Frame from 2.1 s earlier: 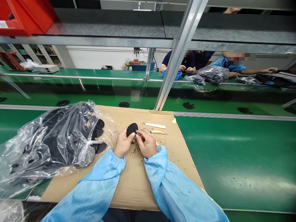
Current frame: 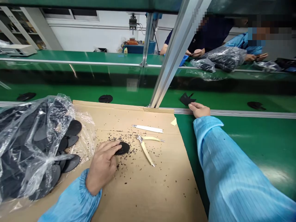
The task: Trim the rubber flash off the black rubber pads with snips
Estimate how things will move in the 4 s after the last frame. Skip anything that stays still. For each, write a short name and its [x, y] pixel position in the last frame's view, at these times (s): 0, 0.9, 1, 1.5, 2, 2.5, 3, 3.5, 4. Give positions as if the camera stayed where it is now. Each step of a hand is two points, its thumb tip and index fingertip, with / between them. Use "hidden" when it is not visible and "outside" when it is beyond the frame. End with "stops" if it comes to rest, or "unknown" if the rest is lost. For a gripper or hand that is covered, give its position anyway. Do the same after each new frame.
curved black rubber pad with stem: [186, 99] [30, 216] [32, 211] [44, 215] [55, 198] [47, 208] [41, 210] [42, 205] [56, 186]
cream-handled snips: [145, 144] [137, 148] [138, 145] [138, 144] [122, 160] [121, 163] [119, 168] [121, 167] [117, 171]
left hand: [111, 156]/[122, 146] [103, 146]/[104, 139] [103, 145]/[103, 137] [106, 145]/[104, 137] [108, 145]/[107, 135] [107, 147]/[107, 135] [107, 148]/[106, 134] [108, 147]/[104, 133] [103, 141]/[103, 133]
right hand: [188, 105]/[190, 104] [131, 147]/[135, 132] [134, 148]/[139, 134] [142, 145]/[139, 132] [125, 158]/[124, 144] [125, 159]/[124, 146] [125, 159]/[123, 148] [127, 156]/[124, 150] [127, 157]/[125, 147]

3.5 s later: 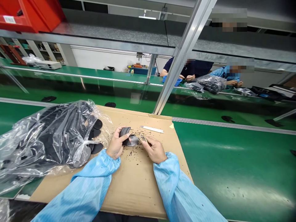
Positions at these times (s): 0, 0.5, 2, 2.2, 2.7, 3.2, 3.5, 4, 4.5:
black oval rubber pad: [133, 141] [133, 141] [133, 141] [133, 141] [133, 141] [128, 144] [131, 142] [140, 141] [140, 139]
curved black rubber pad with stem: [125, 134] [127, 131] [130, 141] [127, 137] [127, 131] [123, 131] [123, 131] [127, 133] [133, 138]
cream-handled snips: [144, 139] [142, 140] [136, 146] [141, 141] [151, 138] [156, 137] stops
left hand: [131, 133]/[126, 126] [127, 130]/[124, 127] [132, 133]/[132, 134] [130, 132]/[129, 131] [128, 136]/[128, 133] [126, 132]/[127, 131] [126, 132]/[126, 132] [132, 134]/[130, 131] [137, 139]/[137, 133]
right hand: [142, 141]/[139, 139] [142, 142]/[139, 137] [134, 149]/[133, 146] [139, 143]/[139, 140] [145, 138]/[149, 136] [125, 150]/[128, 144] [130, 145]/[131, 141] [140, 139]/[139, 135] [144, 137]/[146, 135]

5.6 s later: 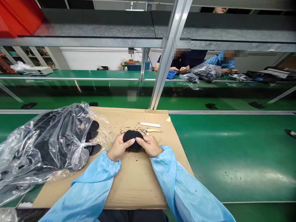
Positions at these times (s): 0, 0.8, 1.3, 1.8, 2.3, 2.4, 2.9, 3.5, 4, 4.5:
black oval rubber pad: [136, 140] [132, 136] [131, 136] [132, 135] [127, 114] [124, 108] [130, 101] [122, 105] stops
curved black rubber pad with stem: [130, 139] [131, 136] [130, 135] [127, 134] [123, 114] [122, 107] [129, 101] [122, 105] stops
left hand: [135, 140]/[136, 135] [132, 136]/[134, 131] [131, 134]/[129, 129] [131, 134]/[130, 130] [128, 116]/[125, 112] [127, 109]/[124, 105] [129, 104]/[128, 101] [140, 124]/[138, 119] [136, 142]/[138, 140] [135, 144]/[138, 143]
right hand: [136, 138]/[144, 146] [136, 139]/[132, 137] [137, 138]/[132, 135] [139, 135]/[137, 135] [145, 132]/[141, 132] [145, 132]/[140, 133] [141, 134]/[137, 135] [142, 134]/[139, 137] [139, 137]/[137, 139] [138, 138]/[136, 138]

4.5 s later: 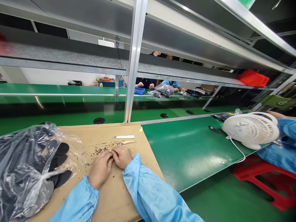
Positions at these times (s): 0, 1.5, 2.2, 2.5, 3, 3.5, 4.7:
cream-handled snips: [127, 143] [127, 143] [127, 143] [127, 143] [127, 143] [121, 144] [116, 148]
curved black rubber pad with stem: [164, 115] [164, 115] [164, 115] [158, 117] [133, 129] [96, 144] [97, 148]
left hand: [111, 158]/[114, 156] [112, 156]/[112, 156] [113, 161]/[113, 159] [116, 157]/[116, 157] [112, 151]/[110, 149] [104, 149]/[102, 145] [104, 146]/[104, 145]
right hand: [114, 151]/[111, 152] [143, 131]/[142, 130] [158, 119]/[160, 119] [159, 121]/[162, 119] [141, 138]/[141, 129] [120, 148]/[122, 140] [116, 151]/[114, 144]

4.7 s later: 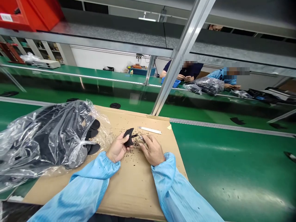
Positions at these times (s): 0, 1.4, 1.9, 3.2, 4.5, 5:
cream-handled snips: [142, 141] [141, 142] [145, 140] [132, 147] hidden hidden
curved black rubber pad with stem: [129, 137] [128, 137] [127, 134] [126, 141] hidden [126, 130]
right hand: [141, 143]/[140, 135] [143, 144]/[139, 139] [143, 143]/[141, 136] [133, 150]/[130, 141] unknown

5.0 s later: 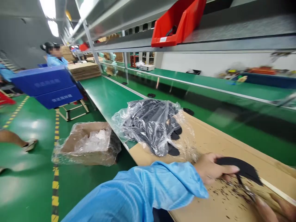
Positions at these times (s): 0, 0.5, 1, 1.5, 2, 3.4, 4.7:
curved black rubber pad with stem: [238, 168] [237, 168] [236, 169] [240, 173] [240, 176] [238, 176] [252, 187]
black oval rubber pad: hidden [172, 152] [169, 151] [170, 152] [274, 185] [252, 188] [256, 190]

